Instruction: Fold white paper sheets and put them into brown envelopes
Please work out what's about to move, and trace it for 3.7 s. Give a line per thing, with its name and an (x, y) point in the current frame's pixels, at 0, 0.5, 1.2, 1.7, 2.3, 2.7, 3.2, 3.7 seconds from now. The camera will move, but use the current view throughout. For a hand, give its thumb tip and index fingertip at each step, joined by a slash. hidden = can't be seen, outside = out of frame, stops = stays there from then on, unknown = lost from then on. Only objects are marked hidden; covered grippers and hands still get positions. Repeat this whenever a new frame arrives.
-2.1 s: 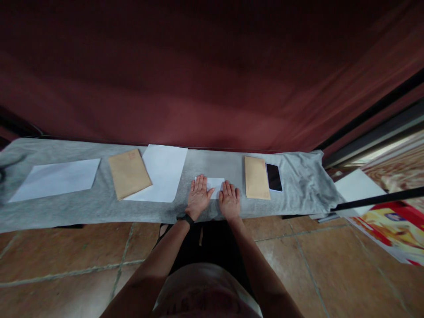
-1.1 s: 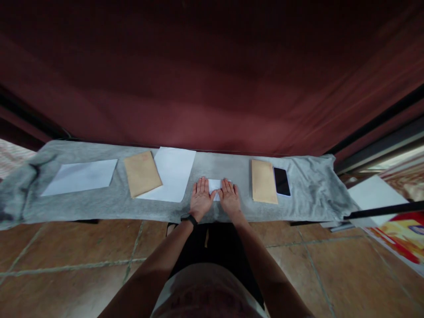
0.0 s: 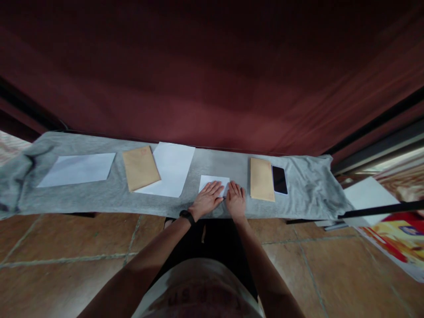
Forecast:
left hand: (222, 199)/(224, 188) (227, 193)/(230, 183) (226, 200)/(230, 188) (225, 208)/(228, 197) (224, 210)/(227, 199) (220, 204)/(223, 194) (225, 192)/(224, 182) (219, 190)/(216, 178)

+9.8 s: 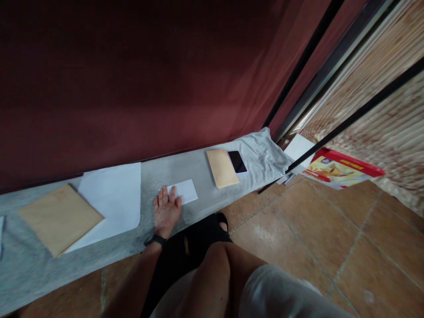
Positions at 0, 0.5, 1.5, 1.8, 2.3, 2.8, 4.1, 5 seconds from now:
left hand: (179, 199)/(173, 188) (177, 200)/(172, 189) (194, 193)/(190, 184) (184, 195)/(176, 186) (172, 201)/(162, 191) (172, 202)/(163, 192) (170, 208)/(163, 199) unknown

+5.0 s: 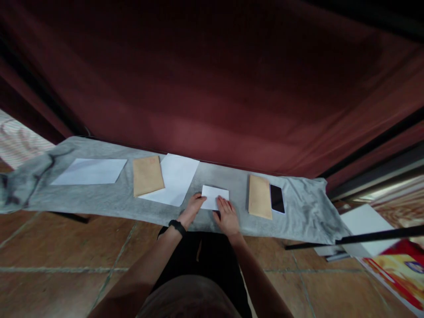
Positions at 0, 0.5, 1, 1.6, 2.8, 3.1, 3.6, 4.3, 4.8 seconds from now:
small folded white paper: (215, 198) (223, 193) (217, 197) stops
right hand: (217, 212)/(218, 199) (223, 202)/(219, 199) (231, 204)/(233, 197) (229, 205)/(230, 199) (219, 203)/(221, 194) stops

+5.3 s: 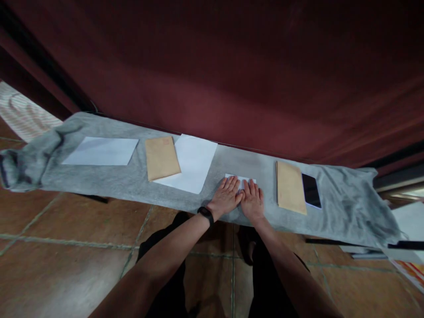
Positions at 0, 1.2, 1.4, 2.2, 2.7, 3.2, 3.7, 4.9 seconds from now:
left hand: (241, 195)/(240, 182) (240, 195)/(240, 181) (239, 195)/(239, 182) (240, 190)/(239, 178) (236, 189)/(236, 177) (234, 187)/(228, 174) (235, 187)/(230, 174) (239, 194)/(232, 178)
right hand: (243, 193)/(244, 182) (246, 180)/(242, 176) (246, 178)/(243, 178) (244, 177)/(242, 176) (240, 186)/(241, 177) (246, 190)/(253, 179) (249, 190)/(255, 180) (243, 191)/(249, 180)

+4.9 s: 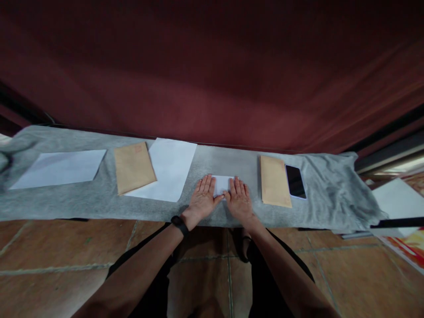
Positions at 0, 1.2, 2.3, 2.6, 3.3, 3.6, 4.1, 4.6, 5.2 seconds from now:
left hand: (222, 196)/(213, 180) (219, 195)/(216, 181) (218, 193)/(217, 180) (217, 193)/(214, 179) (224, 193)/(224, 180) stops

